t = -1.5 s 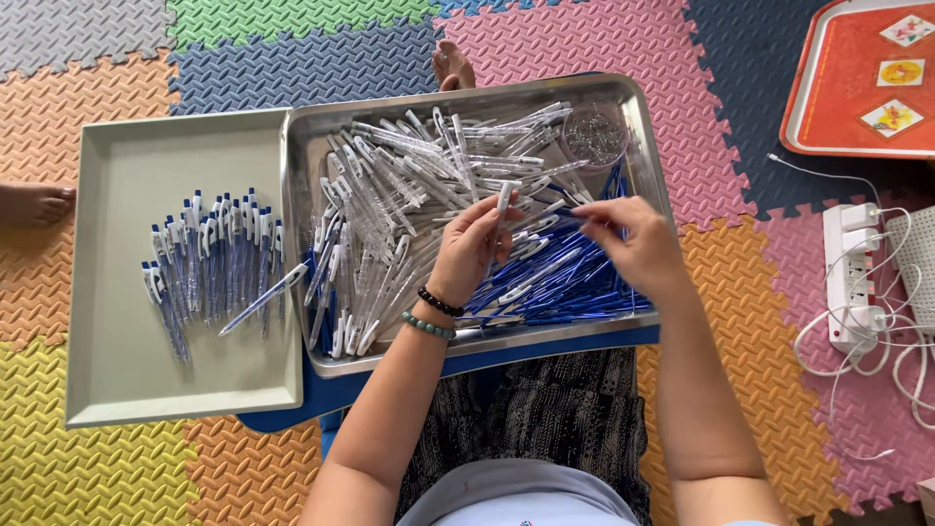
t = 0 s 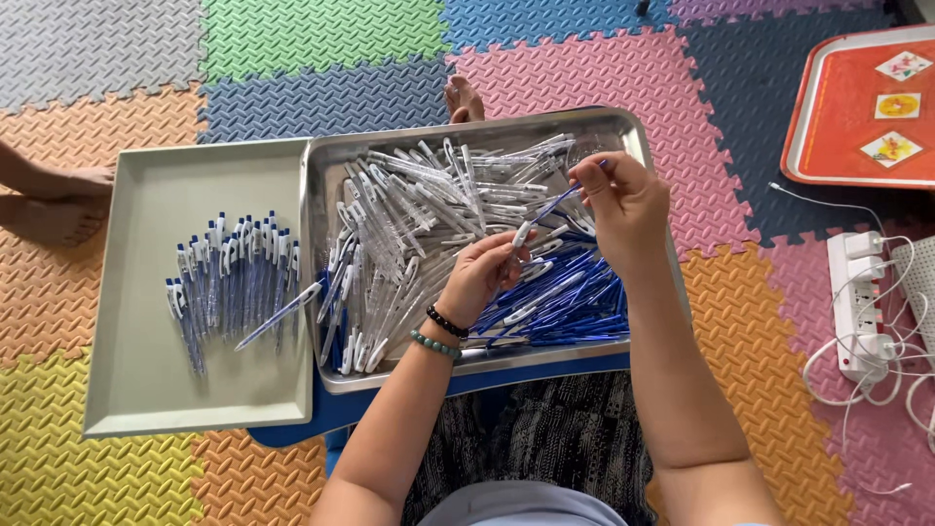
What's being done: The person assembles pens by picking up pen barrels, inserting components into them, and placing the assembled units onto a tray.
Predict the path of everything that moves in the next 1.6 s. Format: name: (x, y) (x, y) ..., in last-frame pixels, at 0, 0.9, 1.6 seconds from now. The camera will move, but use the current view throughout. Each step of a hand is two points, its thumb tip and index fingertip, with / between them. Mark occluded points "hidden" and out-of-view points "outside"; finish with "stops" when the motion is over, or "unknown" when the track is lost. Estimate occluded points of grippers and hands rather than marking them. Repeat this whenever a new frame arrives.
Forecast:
blue ink refill: (562, 199) (499, 256) (499, 255)
right hand: (584, 162)/(578, 176) (585, 234)/(587, 230) (575, 248)/(575, 236)

